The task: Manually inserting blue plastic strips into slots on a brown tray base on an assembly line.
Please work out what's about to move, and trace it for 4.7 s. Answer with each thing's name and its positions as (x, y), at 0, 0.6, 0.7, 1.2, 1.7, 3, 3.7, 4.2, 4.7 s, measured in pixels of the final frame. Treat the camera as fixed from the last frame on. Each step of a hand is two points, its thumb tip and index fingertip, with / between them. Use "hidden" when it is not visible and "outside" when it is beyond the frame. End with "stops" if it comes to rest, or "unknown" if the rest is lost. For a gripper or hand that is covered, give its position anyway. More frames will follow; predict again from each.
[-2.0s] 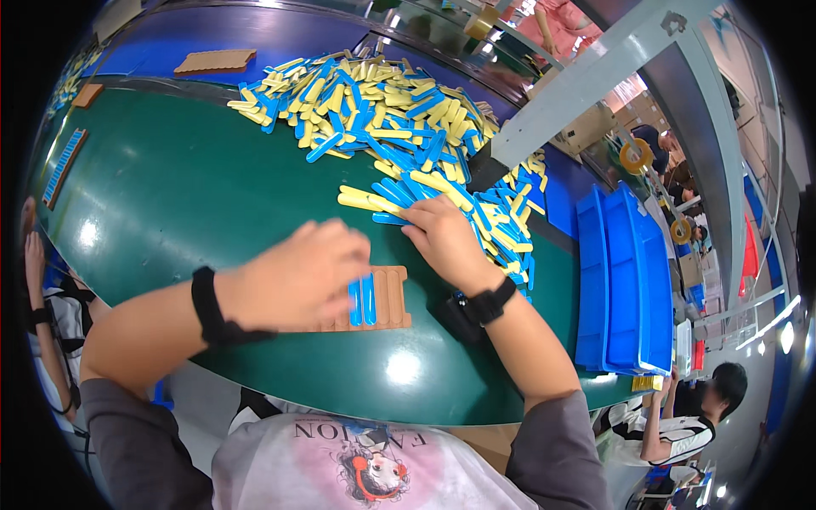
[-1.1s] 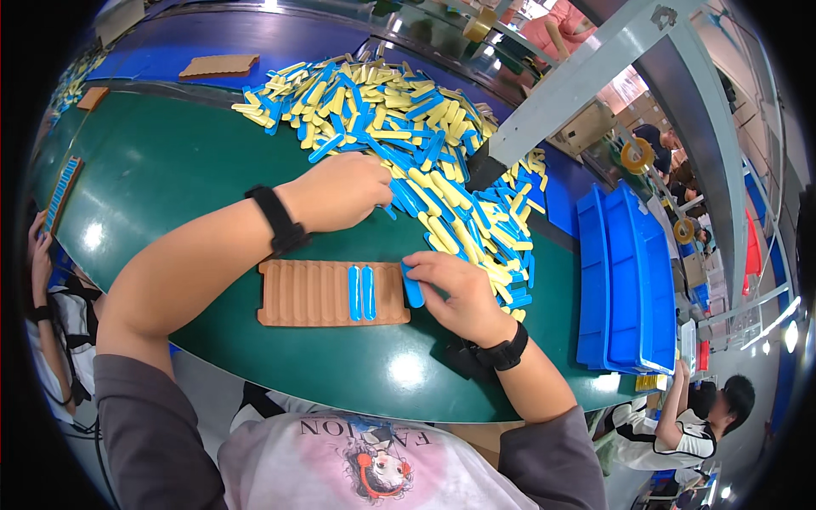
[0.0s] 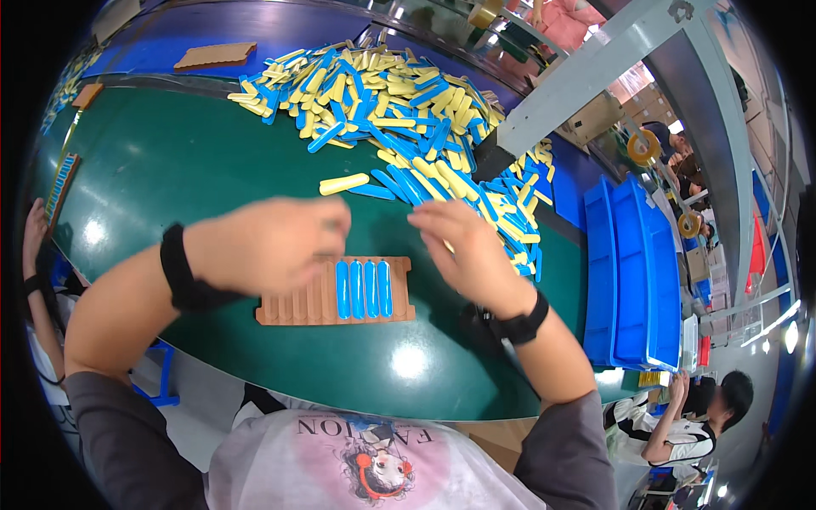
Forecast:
blue plastic strip: hidden (395, 223) (402, 231) (418, 281) (411, 283) (398, 287) stops
blue plastic strip: (372, 191) (333, 175) (353, 195) (321, 292) (316, 270) (327, 288) stops
blue plastic strip: hidden hidden hidden (406, 228) (406, 228) (410, 230) (333, 323) (313, 291) (313, 288)
blue plastic strip: hidden hidden hidden hidden hidden hidden (291, 272) (300, 290) (301, 287)
left hand: (315, 268)/(334, 256) (327, 180)/(326, 182) (335, 196)/(335, 197) (302, 306)/(307, 299) (304, 297)/(312, 284) (326, 182)/(330, 180) (280, 292)/(282, 280) (292, 317)/(294, 296) (326, 194)/(328, 187)
right hand: (425, 237)/(412, 219) (410, 228)/(409, 223) (417, 235)/(415, 229) (432, 281)/(427, 273) (414, 302)/(413, 284) (424, 241)/(419, 234) (352, 334)/(334, 307) (339, 319)/(321, 288) (414, 276)/(399, 257)

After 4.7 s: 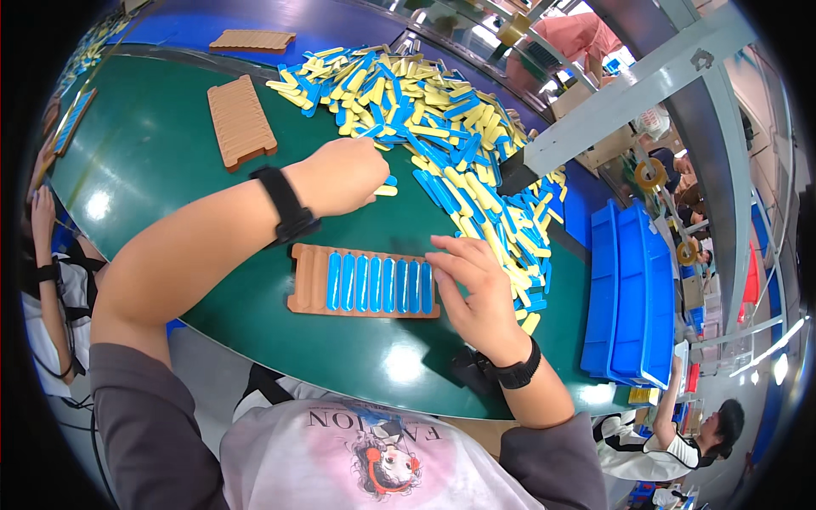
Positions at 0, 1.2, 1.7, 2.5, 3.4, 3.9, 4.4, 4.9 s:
brown slotted tray: (365, 283) (365, 283) (365, 283) (365, 283) (292, 256) (134, 113) stops
brown slotted tray: (241, 121) (241, 121) (241, 121) (241, 121) (262, 79) (371, 101) (390, 277) (370, 279)
blue plastic strip: (388, 284) (388, 284) (388, 284) (388, 284) (318, 266) hidden hidden hidden
blue plastic strip: (400, 286) (400, 286) (400, 286) (400, 286) (332, 269) hidden hidden hidden
blue plastic strip: (413, 287) (413, 287) (413, 287) (413, 287) (345, 273) hidden hidden hidden
blue plastic strip: (375, 283) (375, 283) (375, 283) (375, 283) (304, 262) hidden hidden hidden
blue plastic strip: (426, 288) (426, 288) (426, 288) (426, 288) (358, 277) hidden hidden hidden
blue plastic strip: (361, 282) (361, 282) (361, 282) (361, 282) (291, 258) hidden hidden hidden
blue plastic strip: (347, 282) (347, 282) (347, 282) (347, 282) (277, 254) hidden hidden hidden
blue plastic strip: (334, 280) (334, 280) (334, 280) (334, 280) (263, 250) hidden hidden hidden
blue plastic strip: (386, 180) (307, 278) (312, 276) (312, 276) (239, 243) hidden hidden hidden
blue strip with yellow back: (381, 190) (388, 170) (376, 278) (325, 271) (251, 246) hidden hidden hidden
left hand: (361, 192)/(364, 186) (284, 276)/(294, 266) (347, 203)/(356, 191) (321, 201)/(327, 192) (242, 96)/(270, 55) (338, 131)/(409, 56) (374, 307)/(401, 249) (440, 245)/(444, 240)
right hand: (443, 277)/(432, 258) (406, 177)/(405, 175) (397, 282)/(392, 262) (323, 318)/(320, 286) (360, 318)/(357, 226) (248, 278)/(245, 220) (480, 262)/(482, 261) (488, 260)/(489, 254)

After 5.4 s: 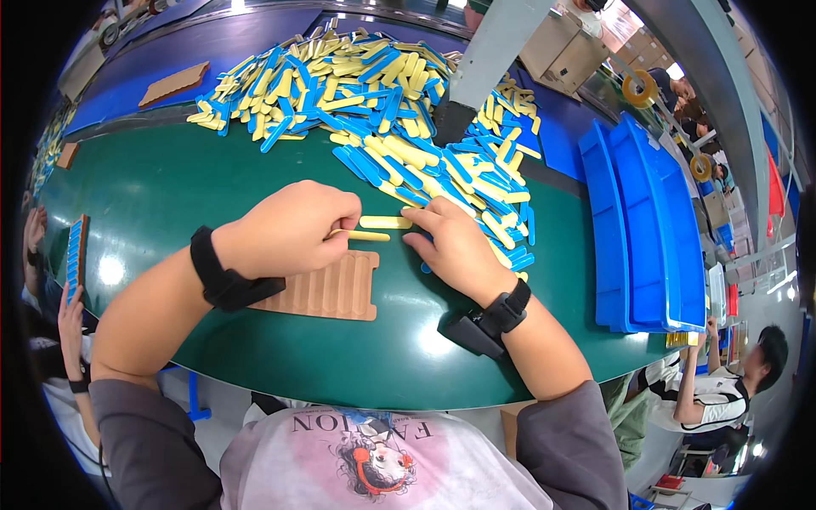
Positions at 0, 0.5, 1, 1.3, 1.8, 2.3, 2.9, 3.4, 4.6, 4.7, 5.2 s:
brown slotted tray: (310, 283) (310, 283) (310, 283) (310, 283) (310, 283) (308, 278) (314, 283) (314, 283) (336, 281) (340, 283) (332, 284)
blue strip with yellow back: (363, 236) (324, 241) (330, 254) (349, 263) (349, 283) (369, 270) stops
blue strip with yellow back: (385, 222) (387, 227) (369, 269) (361, 276) (361, 278) (383, 268) stops
blue plastic strip: hidden hidden hidden hidden hidden hidden hidden (336, 301) (347, 274) stops
blue strip with yellow back: hidden hidden hidden hidden hidden (460, 246) (482, 215) (363, 304) (361, 270) stops
left hand: (340, 238)/(337, 233) (303, 259)/(309, 247) (319, 290)/(324, 270) (344, 313)/(345, 291) (329, 328)/(349, 295) (297, 320)/(316, 235) (426, 240)/(425, 239) (310, 291)/(322, 275) (295, 331)/(319, 239) (300, 332)/(323, 249) (418, 208)/(419, 206)
right hand: (405, 243)/(409, 217) (410, 235)/(414, 226) (389, 302)/(378, 280) (371, 338)/(364, 304) (364, 344)/(366, 310) (456, 257)/(457, 241) (490, 216)/(491, 206) (386, 310)/(371, 288) (472, 250)/(484, 248) (469, 253)/(481, 250) (483, 237)/(482, 234)

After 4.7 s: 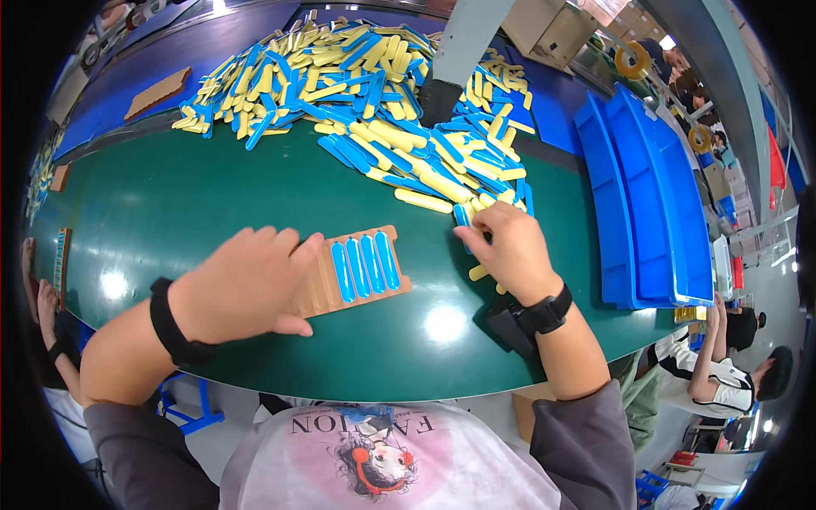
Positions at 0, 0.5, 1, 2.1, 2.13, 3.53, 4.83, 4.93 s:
blue strip with yellow back: (463, 223) (474, 215) (476, 203) (328, 275) stops
blue plastic strip: hidden hidden hidden hidden hidden (291, 279) (265, 271) (257, 274)
left hand: (297, 329)/(315, 241) (411, 192)/(412, 190) (382, 191)/(384, 188) (304, 309)/(305, 297) (301, 309)/(305, 298) (272, 277)/(265, 269) (245, 294)/(250, 280) (259, 297)/(263, 278)
right hand: (467, 235)/(479, 232) (481, 218)/(480, 214) (474, 215)/(472, 207) (361, 303)/(337, 274) (370, 290)/(347, 261) (345, 296)/(319, 270) (383, 181)/(382, 174) (381, 179)/(382, 173)

